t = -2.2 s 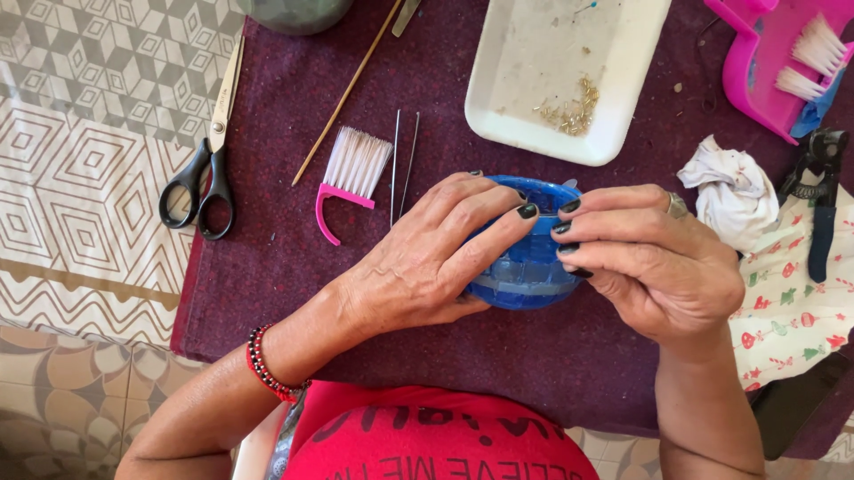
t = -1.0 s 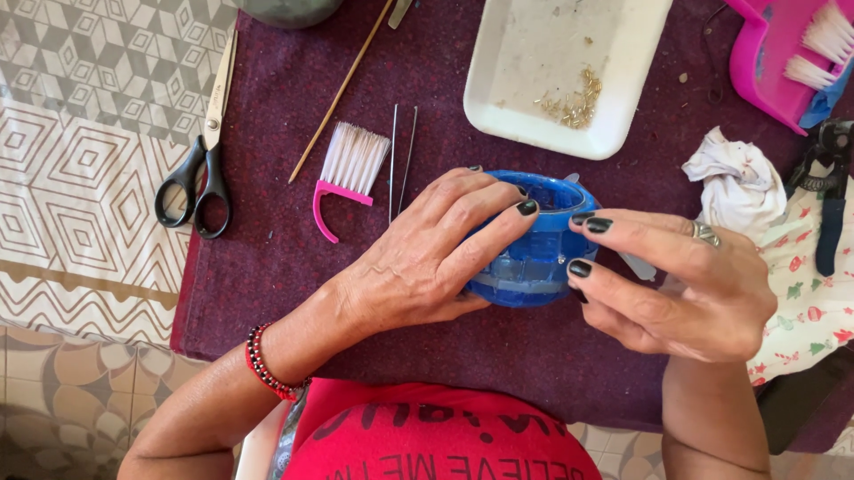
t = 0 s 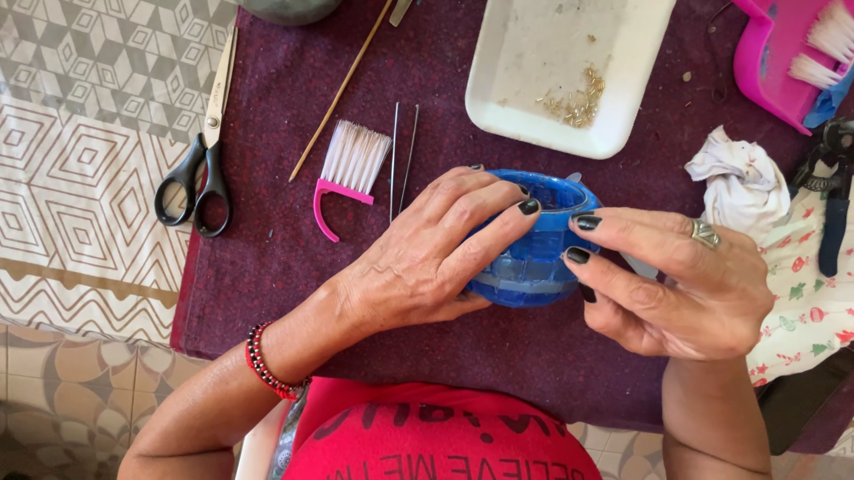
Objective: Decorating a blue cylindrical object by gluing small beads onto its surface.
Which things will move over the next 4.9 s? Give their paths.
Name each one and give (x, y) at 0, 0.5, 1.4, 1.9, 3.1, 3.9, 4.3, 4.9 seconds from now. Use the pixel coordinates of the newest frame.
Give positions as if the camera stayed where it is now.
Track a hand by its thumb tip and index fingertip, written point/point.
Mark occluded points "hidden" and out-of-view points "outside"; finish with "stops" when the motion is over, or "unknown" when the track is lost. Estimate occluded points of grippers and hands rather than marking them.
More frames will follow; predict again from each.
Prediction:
left hand: (507, 272)/(527, 213) (509, 270)/(529, 214) (518, 281)/(525, 208) (515, 282)/(523, 206) (507, 284)/(531, 223) (520, 289)/(540, 234) (509, 291)/(527, 229) (496, 307)/(489, 207)
right hand: (591, 296)/(571, 259) (580, 307)/(565, 262) (650, 327)/(651, 312) (590, 349)/(608, 320) (582, 268)/(605, 216) (571, 282)/(609, 251) (611, 256)/(621, 215) (541, 322)/(590, 192)

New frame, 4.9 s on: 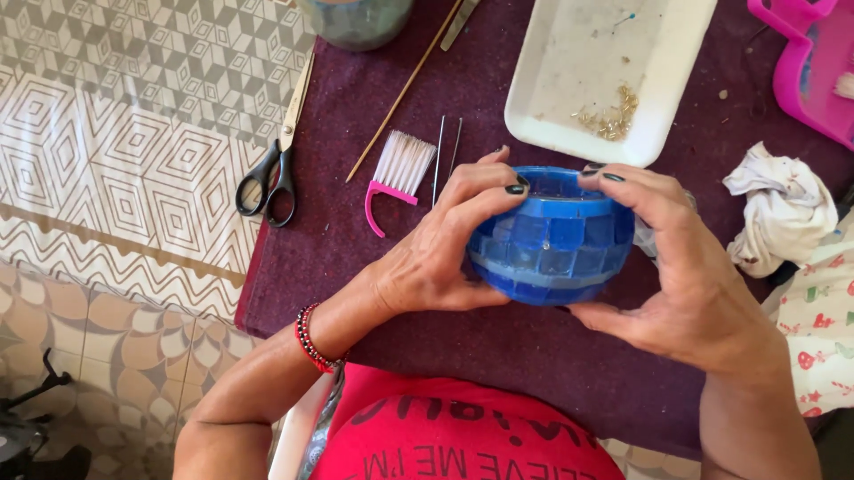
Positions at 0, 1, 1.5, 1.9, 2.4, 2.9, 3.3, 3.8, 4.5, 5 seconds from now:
clear plastic syringe: hidden hidden (638, 229) (796, 248) (629, 231) (625, 223) (615, 232) (625, 238) (637, 247) (630, 250)
left hand: (523, 293)/(518, 197) (534, 274)/(538, 213) (533, 280)/(524, 235) (530, 282)/(517, 238) (526, 275)/(538, 190) (531, 271)/(509, 238) (533, 275)/(513, 239) (534, 281)/(518, 241) stops
right hand: (565, 312)/(610, 185) (558, 302)/(599, 187) (638, 258)/(654, 228) (758, 257)/(737, 241) (792, 238)/(794, 275) (764, 198)/(779, 235) (728, 214)/(746, 253) (678, 285)/(734, 276) (665, 280)/(715, 290) (669, 272)/(713, 309)

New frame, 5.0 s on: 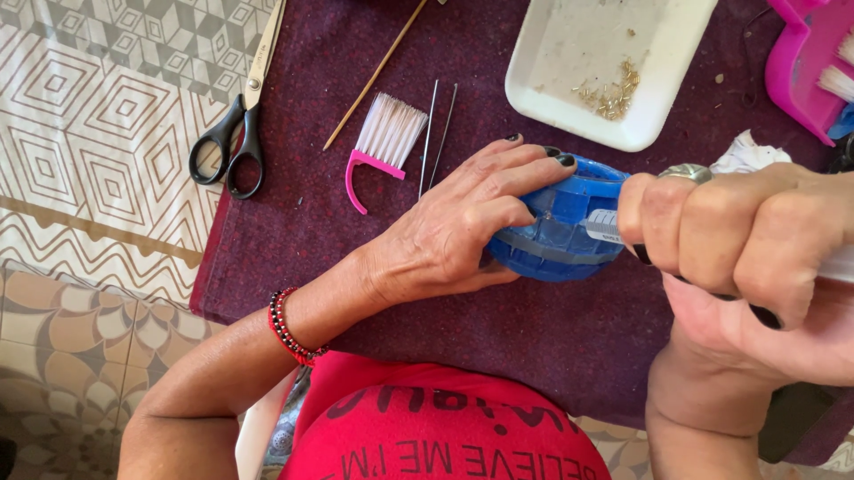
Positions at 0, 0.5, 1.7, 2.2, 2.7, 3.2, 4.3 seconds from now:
clear plastic syringe: (681, 237) (683, 237) (704, 254) (700, 260) (704, 259) (699, 251) (627, 207)
left hand: (540, 266)/(529, 226) (540, 266)/(528, 229) (540, 268)/(528, 224) (539, 268)/(528, 228) (540, 267)/(528, 228) (540, 267)/(526, 228) (538, 278)/(514, 250)
right hand: (752, 265)/(785, 306) (716, 271)/(816, 276) (654, 333)/(792, 307) (654, 341)/(781, 310) (673, 328)/(778, 309) (772, 307)/(850, 323) (674, 155)/(668, 150)

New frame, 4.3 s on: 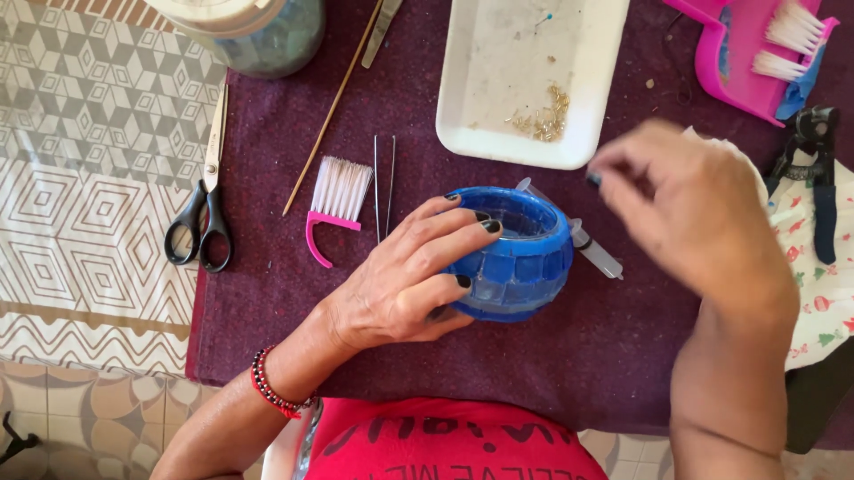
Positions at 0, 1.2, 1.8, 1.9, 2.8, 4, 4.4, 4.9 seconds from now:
left hand: (482, 313)/(454, 290) (474, 304)/(469, 274) (476, 306)/(469, 272) (475, 306)/(468, 271) (476, 307)/(473, 265) (477, 300)/(458, 251) (477, 303)/(462, 252) (479, 304)/(459, 263)
right hand: (598, 174)/(592, 169) (553, 100)/(551, 94) (586, 75)/(567, 74) (595, 80)/(581, 91) (585, 106)/(572, 101) (526, 101)/(518, 97) (543, 85)/(558, 90) (540, 108)/(539, 99)

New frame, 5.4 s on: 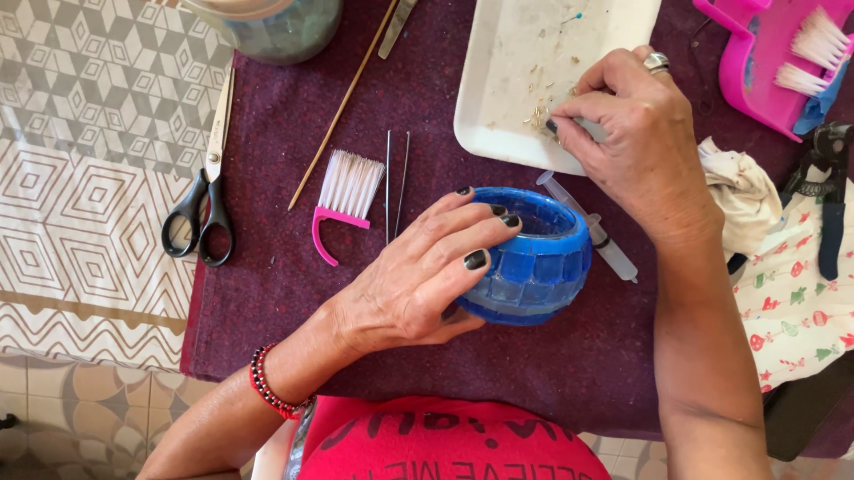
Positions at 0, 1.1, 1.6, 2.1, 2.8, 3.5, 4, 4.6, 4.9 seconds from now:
small gold bead: (548, 117) hidden (530, 284) (529, 288) hidden hidden hidden hidden hidden
left hand: (496, 311)/(485, 269) (505, 304)/(492, 261) (502, 297)/(494, 267) (502, 297)/(494, 266) (504, 301)/(495, 262) (505, 310)/(491, 257) (494, 307)/(480, 258) (497, 308)/(485, 229) (503, 305)/(476, 217)
right hand: (555, 112)/(557, 111) (545, 288)/(541, 273) (541, 291)/(542, 283) (553, 286)/(547, 300) (545, 295)/(545, 297) (579, 316)/(542, 287) (549, 364)/(593, 197) (544, 314)/(554, 224) (532, 316)/(548, 214)

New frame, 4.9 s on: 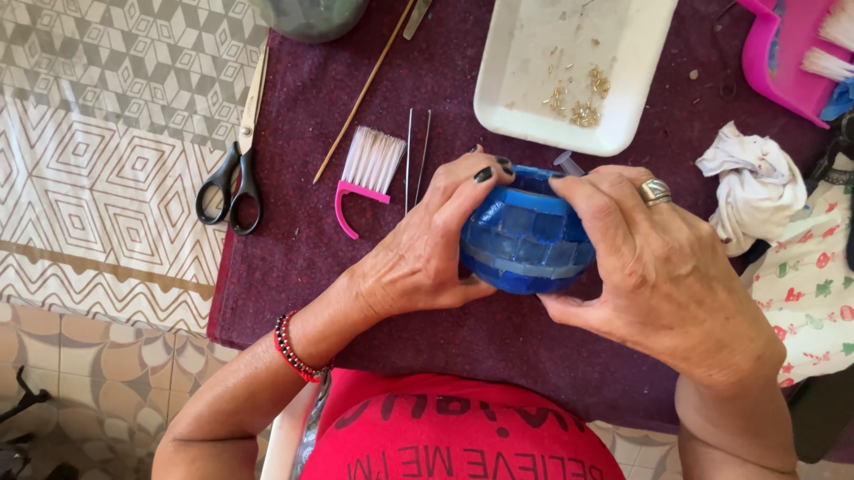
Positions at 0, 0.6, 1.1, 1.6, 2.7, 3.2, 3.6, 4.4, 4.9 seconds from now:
clear plastic syringe: (571, 167) (571, 167) (604, 192) (716, 241) (615, 262) (591, 275) (594, 276) (631, 259) (797, 209)
left hand: (516, 272)/(492, 178) (514, 271)/(512, 200) (513, 273)/(511, 203) (511, 271)/(508, 204) (516, 287)/(500, 195) (519, 288)/(499, 197) stops
right hand: (544, 286)/(562, 179) (583, 296)/(611, 184) (594, 230)/(619, 207) outside/(821, 274) (641, 316)/(717, 305) (697, 320)/(699, 339) (698, 321)/(708, 342) (703, 302)/(796, 294) (763, 208)/(718, 196)

